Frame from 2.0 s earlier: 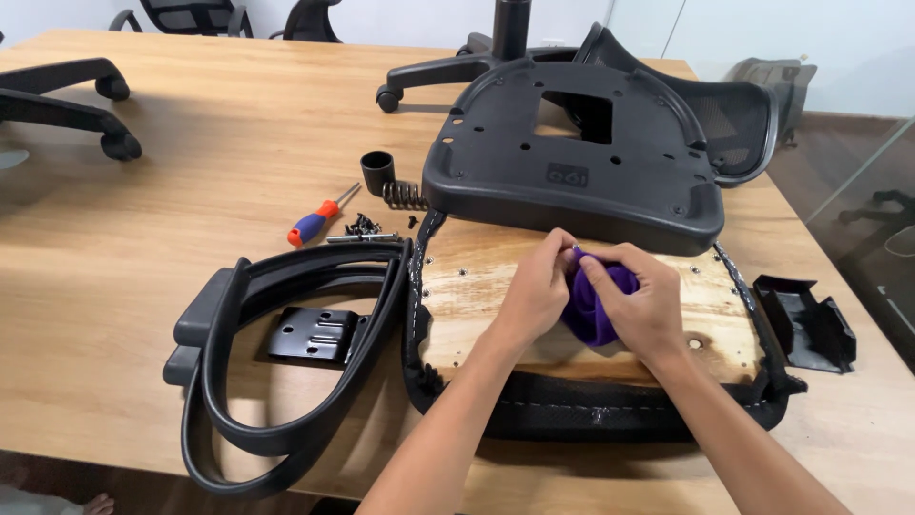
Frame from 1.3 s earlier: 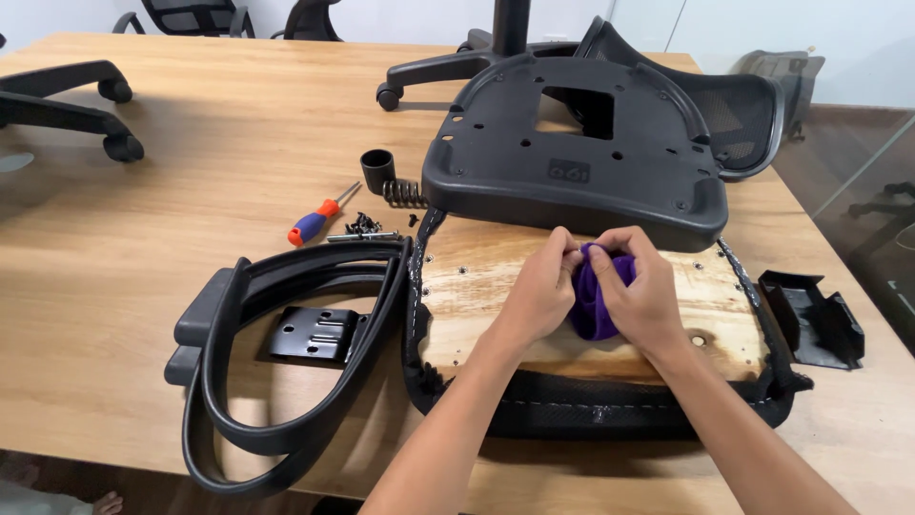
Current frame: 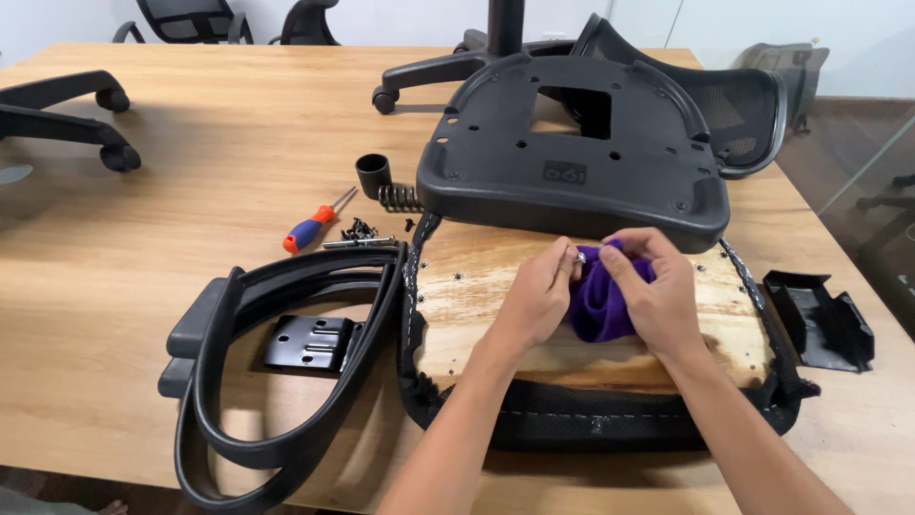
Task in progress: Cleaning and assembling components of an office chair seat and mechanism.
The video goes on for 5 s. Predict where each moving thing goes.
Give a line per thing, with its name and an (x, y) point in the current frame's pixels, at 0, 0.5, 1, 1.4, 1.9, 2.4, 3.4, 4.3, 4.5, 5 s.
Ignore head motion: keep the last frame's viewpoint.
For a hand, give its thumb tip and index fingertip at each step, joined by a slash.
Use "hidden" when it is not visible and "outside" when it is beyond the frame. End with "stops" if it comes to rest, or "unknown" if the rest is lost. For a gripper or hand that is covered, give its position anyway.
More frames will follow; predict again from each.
purple cleaning cloth: (602, 298) (592, 307) (587, 306) (586, 306) (580, 311) (581, 308) (584, 292) (580, 304) stops
left hand: (574, 248)/(572, 271) (575, 247)/(586, 257) (569, 248)/(572, 261) (571, 250)/(582, 258) (563, 244)/(564, 268) (565, 247)/(568, 271) (556, 248)/(562, 234) (568, 263)/(574, 246) stops
right hand: (604, 252)/(604, 246) (585, 266)/(591, 246) (581, 266)/(582, 258) (583, 258)/(583, 254) (575, 270)/(576, 264) (579, 262)/(578, 257) (588, 251)/(589, 241) (576, 263)/(576, 250) (581, 265)/(579, 255) (585, 273)/(577, 251)

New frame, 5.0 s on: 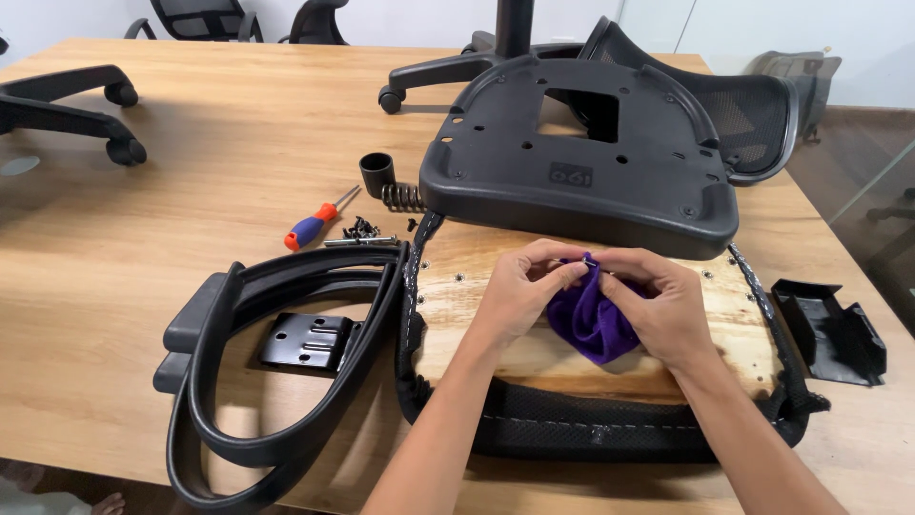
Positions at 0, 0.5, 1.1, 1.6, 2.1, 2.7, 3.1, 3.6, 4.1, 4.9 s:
purple cleaning cloth: (592, 315) (596, 315) (600, 315) (598, 320) (602, 318) (574, 312) stops
left hand: (581, 270)/(586, 255) (582, 265)/(588, 255) (584, 267)/(582, 259) (572, 254)/(577, 261) (578, 254)/(581, 254) (750, 258)/(755, 249) (804, 333)/(811, 323) (799, 346)/(801, 333) (712, 241)/(704, 232) (356, 245)/(350, 241)
right hand: (600, 281)/(593, 258) (597, 280)/(596, 262) (599, 278)/(596, 270) (598, 284)/(593, 271) (588, 272)/(590, 253) (768, 253)/(773, 241) (834, 312)/(843, 303) (831, 330)/(832, 302) (730, 223)/(717, 204) (379, 235)/(368, 226)

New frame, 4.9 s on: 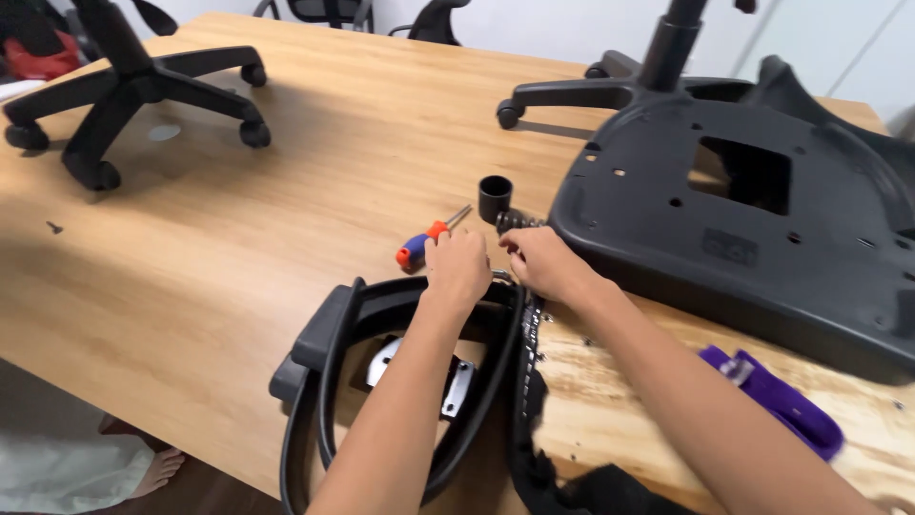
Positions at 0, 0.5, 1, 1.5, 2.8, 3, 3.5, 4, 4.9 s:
purple cleaning cloth: (773, 399) (773, 399) (773, 399) (773, 399) (749, 423) (744, 428) (754, 447) (736, 435) (746, 424)
small black screw: hidden hidden hidden (668, 280) hidden hidden hidden hidden (747, 380)
left hand: (483, 258)/(477, 251) (460, 258)/(457, 253) (483, 240)/(482, 234) (661, 286)/(657, 272) (749, 400)/(743, 389) (751, 394)/(732, 402) (796, 426)/(760, 416) (766, 395)/(741, 403) (743, 395)/(766, 359)
right hand: (515, 253)/(502, 241) (468, 253)/(469, 249) (486, 238)/(486, 231) (676, 275)/(686, 268) (763, 395)/(767, 389) (762, 407)/(768, 398) (777, 405)/(762, 420) (759, 397)/(751, 398) (796, 398)/(793, 384)

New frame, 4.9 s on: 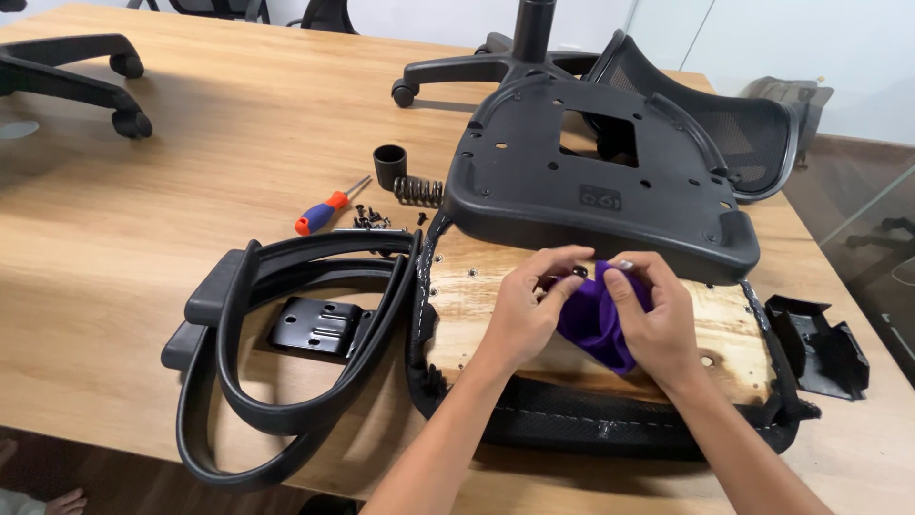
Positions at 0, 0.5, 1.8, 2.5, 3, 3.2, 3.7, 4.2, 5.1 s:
purple cleaning cloth: (599, 319) (603, 325) (600, 326) (605, 329) (602, 328) (579, 314) stops
small black screw: (579, 270) (591, 291) (586, 291) (597, 297) (603, 269) (674, 260) hidden hidden hidden
left hand: (578, 282)/(589, 252) (586, 297)/(576, 280) (578, 296)/(571, 280) (588, 300)/(578, 292) (600, 279)/(587, 266) (670, 277)/(668, 262) (793, 345)/(795, 339) (786, 346)/(785, 335) (341, 217)/(346, 206)
right hand: (608, 276)/(609, 269) (598, 279)/(601, 282) (594, 280)/(597, 282) (598, 281)/(605, 280) (600, 285)/(608, 259) (677, 275)/(678, 252) (823, 340)/(835, 318) (826, 325)/(829, 300) (393, 214)/(388, 205)

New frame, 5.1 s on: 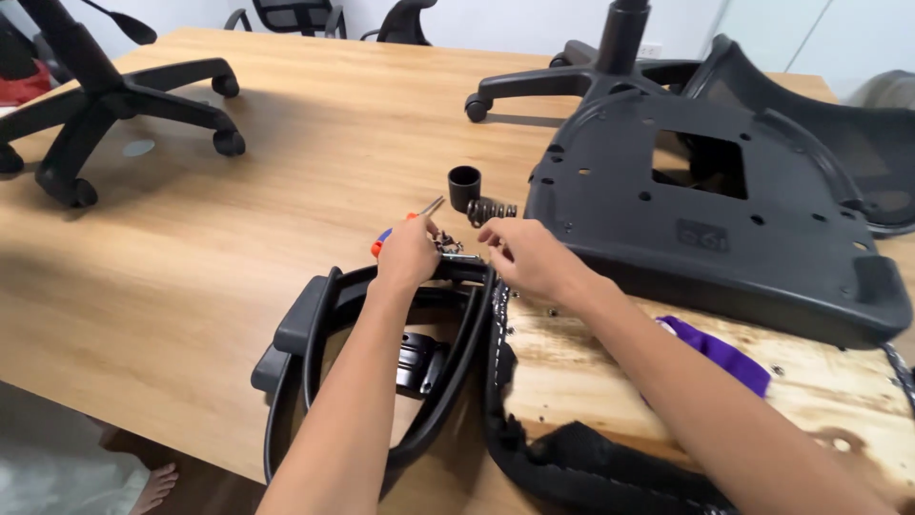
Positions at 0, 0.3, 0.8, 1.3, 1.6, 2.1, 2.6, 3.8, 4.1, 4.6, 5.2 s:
purple cleaning cloth: (719, 356) (719, 356) (719, 356) (719, 356) (699, 379) (729, 375) (727, 377) (702, 395) (713, 402) (696, 421) (691, 425)
small black screw: hidden hidden hidden hidden (684, 323) (717, 330) hidden hidden hidden hidden hidden
left hand: (427, 243)/(432, 231) (428, 231)/(423, 221) (426, 215)/(425, 217) (571, 196)/(565, 197) (691, 302)/(685, 301) (716, 336)/(708, 325) (714, 348)/(718, 329) (725, 352)/(729, 319) (732, 357)/(743, 335) (729, 348)/(719, 349) (723, 346)/(721, 344)
right hand: (491, 251)/(484, 239) (470, 256)/(464, 246) (467, 252)/(461, 244) (606, 312)/(605, 281) (704, 373)/(705, 336) (743, 363)/(747, 328) (758, 350)/(734, 336) (733, 357)/(727, 330) (743, 357)/(727, 338) (738, 383)/(724, 344) (731, 382)/(730, 352)

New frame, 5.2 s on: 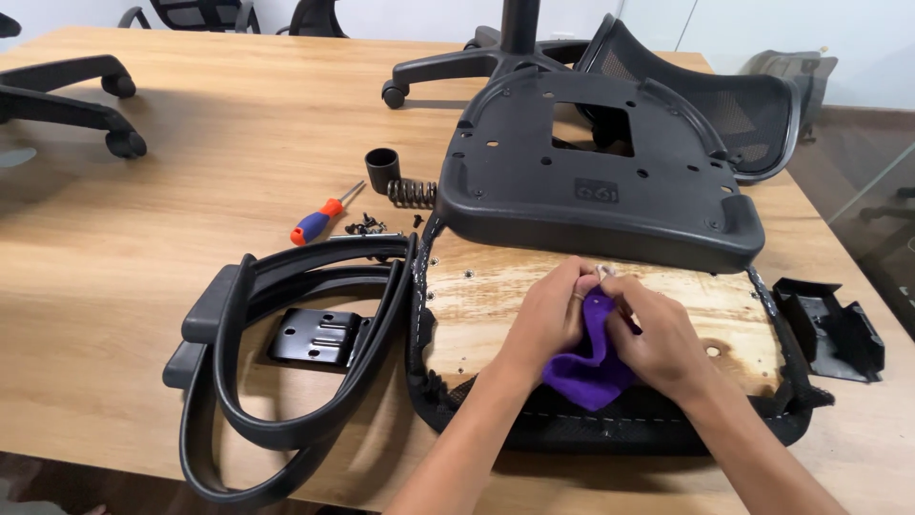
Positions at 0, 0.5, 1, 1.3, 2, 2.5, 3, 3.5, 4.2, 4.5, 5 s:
purple cleaning cloth: (590, 360) (603, 336) (599, 339) (599, 344) (596, 346) (598, 346) (591, 349) (585, 350) (612, 333) stops
small black screw: hidden (578, 263) (589, 276) (593, 278) (593, 281) (589, 283) (582, 275) (575, 267) (738, 277) (833, 302) hidden
left hand: (593, 277)/(593, 277) (569, 264)/(586, 251) (594, 288)/(598, 256) (594, 289)/(585, 250) (581, 279)/(564, 267) (583, 280)/(562, 276) (580, 278)/(549, 279) (565, 267)/(540, 274) (739, 278)/(737, 264) (825, 297)/(833, 294) (814, 334)/(829, 321)
right hand: (609, 311)/(605, 285) (629, 279)/(627, 271) (614, 287)/(621, 269) (614, 288)/(608, 273) (609, 295)/(606, 278) (614, 292)/(608, 278) (608, 305)/(600, 287) (598, 304)/(596, 284) (747, 288)/(745, 266) (849, 307)/(840, 291) (847, 326)/(852, 311)

